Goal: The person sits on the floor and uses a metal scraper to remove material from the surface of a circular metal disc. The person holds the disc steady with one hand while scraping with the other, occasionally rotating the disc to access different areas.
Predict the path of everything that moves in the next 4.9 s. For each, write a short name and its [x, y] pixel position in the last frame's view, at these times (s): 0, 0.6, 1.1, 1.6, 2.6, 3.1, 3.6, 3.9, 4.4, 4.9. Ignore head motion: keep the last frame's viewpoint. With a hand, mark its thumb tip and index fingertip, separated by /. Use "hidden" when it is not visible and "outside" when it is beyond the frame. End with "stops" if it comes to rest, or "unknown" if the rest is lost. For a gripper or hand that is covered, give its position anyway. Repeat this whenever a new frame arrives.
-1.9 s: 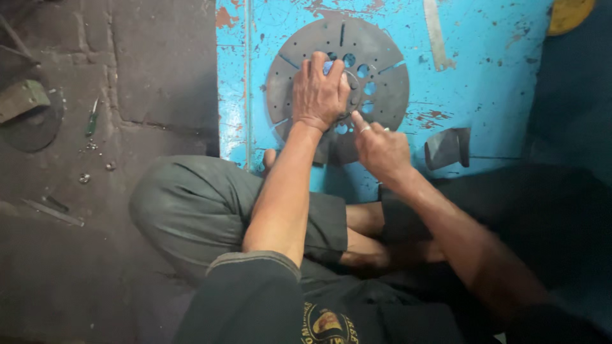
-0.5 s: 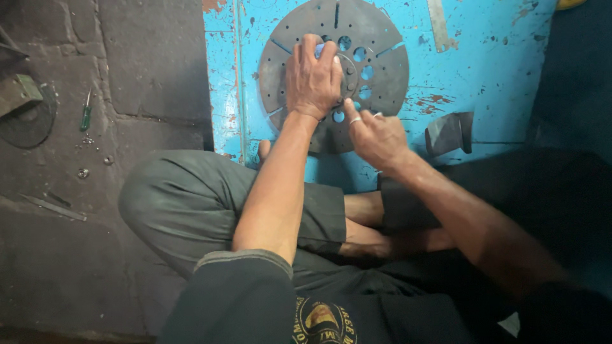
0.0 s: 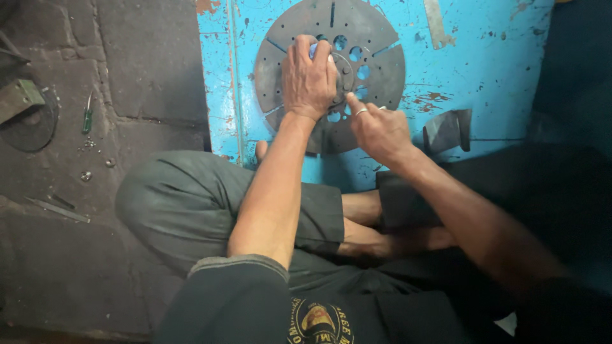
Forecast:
perforated metal disc: [330, 76] [327, 86] [330, 91] [328, 90] [329, 89] [327, 91] [327, 81] [334, 101] [340, 89] [338, 79]
green-handled metal scraper: [353, 105] [355, 107] [355, 119] [352, 124] [355, 110] [376, 109] [368, 109] [380, 119] [428, 104] [402, 109]
small blue rag: [314, 51] [299, 42] hidden hidden hidden hidden [326, 70] [327, 67] [330, 60] [333, 54]
left hand: [333, 60]/[328, 52] [326, 46]/[319, 37] [333, 48]/[331, 27] [336, 51]/[337, 32] [331, 55]/[340, 31] [325, 38]/[334, 11] [346, 84]/[338, 60] [355, 83]/[341, 57] [383, 125]/[393, 93] [360, 75]/[345, 52]
right hand: [357, 116]/[351, 96] [360, 118]/[354, 95] [364, 131]/[352, 108] [362, 134]/[350, 112] [359, 122]/[350, 99] [374, 115]/[373, 95] [370, 114]/[366, 96] [381, 126]/[377, 101] [421, 71]/[420, 59] [403, 117]/[398, 85]

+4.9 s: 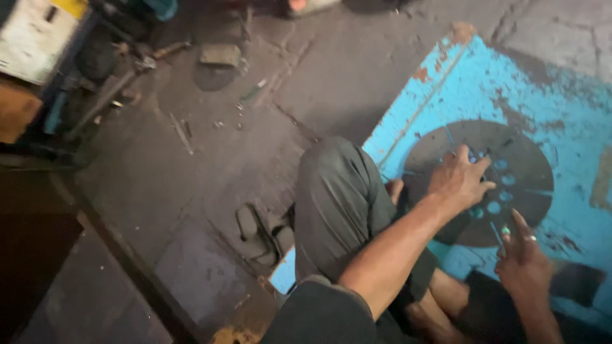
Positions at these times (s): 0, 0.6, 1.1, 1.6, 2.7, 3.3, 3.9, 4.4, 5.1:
perforated metal disc: [476, 182] [466, 174] stops
green-handled metal scraper: [507, 235] [510, 255] [522, 265] [520, 261] [502, 236] [497, 232] [512, 235] [509, 229] [509, 227]
small blue rag: [477, 161] [531, 183] [498, 162] [489, 166] [483, 159] [485, 162] stops
left hand: [493, 188]/[488, 164] [537, 182]/[544, 164] [508, 165]/[512, 156] [506, 169]/[504, 164] [486, 164]/[483, 155] [502, 181]/[501, 158] [498, 176]/[497, 160] [497, 177]/[495, 163] [499, 178]/[497, 166]
right hand: [505, 242]/[513, 214] [521, 231]/[509, 230] [543, 253]/[533, 230] [537, 246]/[526, 225] [497, 238]/[511, 225] [497, 234]/[502, 222] [502, 235]/[505, 225] [508, 233]/[512, 223] [510, 228]/[513, 217]

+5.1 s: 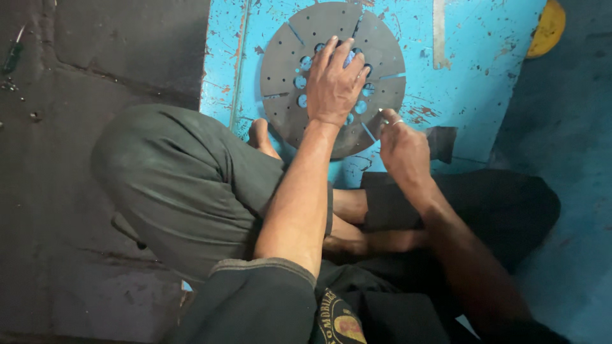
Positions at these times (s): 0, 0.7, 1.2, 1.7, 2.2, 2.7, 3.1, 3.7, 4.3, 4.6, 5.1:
perforated metal disc: [333, 81] [332, 83] [332, 81] [332, 80] [332, 84] [337, 86] [340, 61] [332, 55] stops
green-handled metal scraper: [385, 120] [391, 119] [389, 120] [384, 113] [395, 117] [393, 112] [392, 97] [389, 90] [393, 86] [392, 85] [400, 80]
small blue rag: [349, 58] [348, 60] [348, 59] [347, 58] [343, 60] [336, 65] [341, 41] stops
left hand: [365, 70]/[360, 58] [365, 71]/[359, 61] [363, 69]/[356, 59] [361, 65]/[355, 57] [363, 71]/[354, 55] [355, 74]/[348, 64] [356, 64]/[351, 45] [353, 61]/[361, 29] [355, 57]/[361, 39] stops
right hand: [386, 122]/[387, 109] [390, 124]/[389, 112] [390, 118]/[390, 105] [386, 118]/[385, 103] [394, 121]/[394, 107] [392, 116]/[392, 100] [392, 109]/[391, 92] [393, 91]/[391, 79] [397, 89]/[396, 72] stops

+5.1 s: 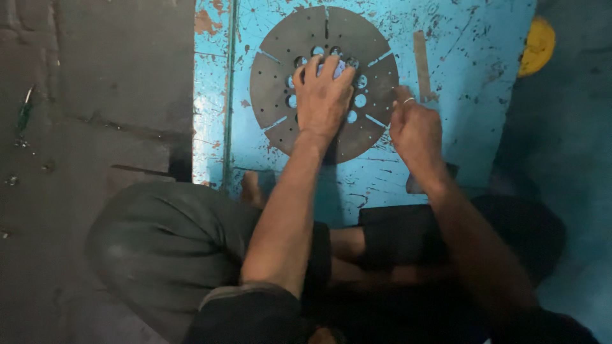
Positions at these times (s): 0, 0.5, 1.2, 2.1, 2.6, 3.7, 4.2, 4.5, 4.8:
green-handled metal scraper: [396, 103] [388, 104] [382, 97] [379, 95] [384, 86] [385, 84] [391, 82] [396, 81] [378, 88]
small blue rag: [338, 69] [342, 70] [347, 66] [346, 66] [343, 66] [347, 64] [345, 67] [352, 66] [352, 62]
right hand: [393, 109]/[393, 94] [388, 105]/[388, 90] [385, 101]/[383, 82] [384, 94]/[381, 81] [387, 89]/[385, 76] [393, 87]/[392, 70] [393, 84]/[391, 73] [392, 84]/[391, 69] [378, 91]/[378, 77]

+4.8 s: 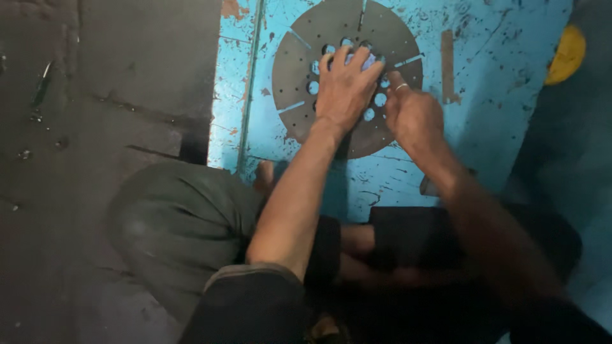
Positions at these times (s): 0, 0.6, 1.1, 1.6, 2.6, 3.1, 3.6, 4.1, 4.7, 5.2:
green-handled metal scraper: [390, 90] [403, 76] [403, 73] [400, 70] [394, 67] [384, 70] [400, 62] [396, 105] [390, 121] [391, 125]
small blue rag: [367, 61] [364, 66] [365, 68] [368, 66] [366, 64] [367, 65] [370, 69] [371, 60] [373, 58] [380, 62]
left hand: [369, 83]/[376, 69] [370, 81]/[374, 73] [367, 80]/[373, 71] [366, 79]/[373, 72] [370, 80]/[376, 70] [372, 80]/[377, 73] [372, 82]/[377, 76] [372, 83]/[379, 68] [380, 78]/[378, 70] [381, 86]/[381, 77]
right hand: [391, 92]/[391, 78] [398, 74]/[398, 63] [401, 71]/[400, 58] [401, 68]/[399, 52] [397, 67]/[395, 52] [387, 76]/[381, 61] [398, 62]/[396, 56] [398, 108]/[396, 90] [393, 123]/[391, 110] [395, 126]/[396, 111]

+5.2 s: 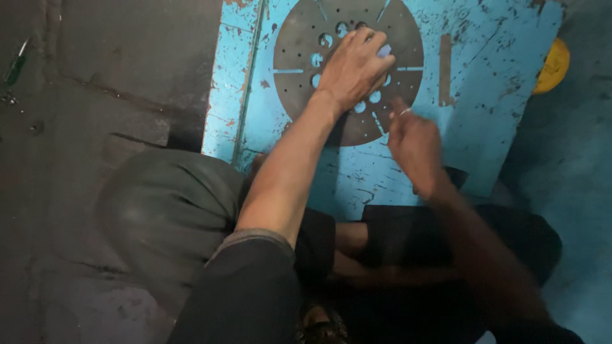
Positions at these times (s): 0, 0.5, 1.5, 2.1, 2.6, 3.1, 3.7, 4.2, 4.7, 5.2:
perforated metal disc: [348, 67] [350, 67] [348, 63] [352, 64] [347, 92] [347, 73] [362, 82] [363, 75] stops
green-handled metal scraper: [392, 115] [405, 109] [418, 87] [426, 89] [410, 129] [410, 140] [401, 144] [406, 137] [407, 132] [402, 129]
small blue rag: [383, 51] [386, 49] [385, 42] [389, 43] [371, 46] hidden hidden [369, 55] stops
left hand: [384, 75]/[384, 65] [382, 77]/[384, 64] [383, 78]/[386, 65] [382, 73]/[388, 58] [363, 75]/[380, 48] [361, 66]/[345, 55] [374, 94]/[377, 63] [379, 76]/[383, 54] [377, 73]/[380, 55] [376, 72]/[379, 55]
right hand: [396, 116]/[396, 102] [399, 113]/[403, 111] [409, 103]/[409, 98] [411, 94]/[411, 96] [407, 136]/[404, 125] [405, 150]/[401, 136] [392, 147]/[393, 137] [397, 138]/[396, 129] [398, 137]/[399, 131] [393, 133]/[395, 138]

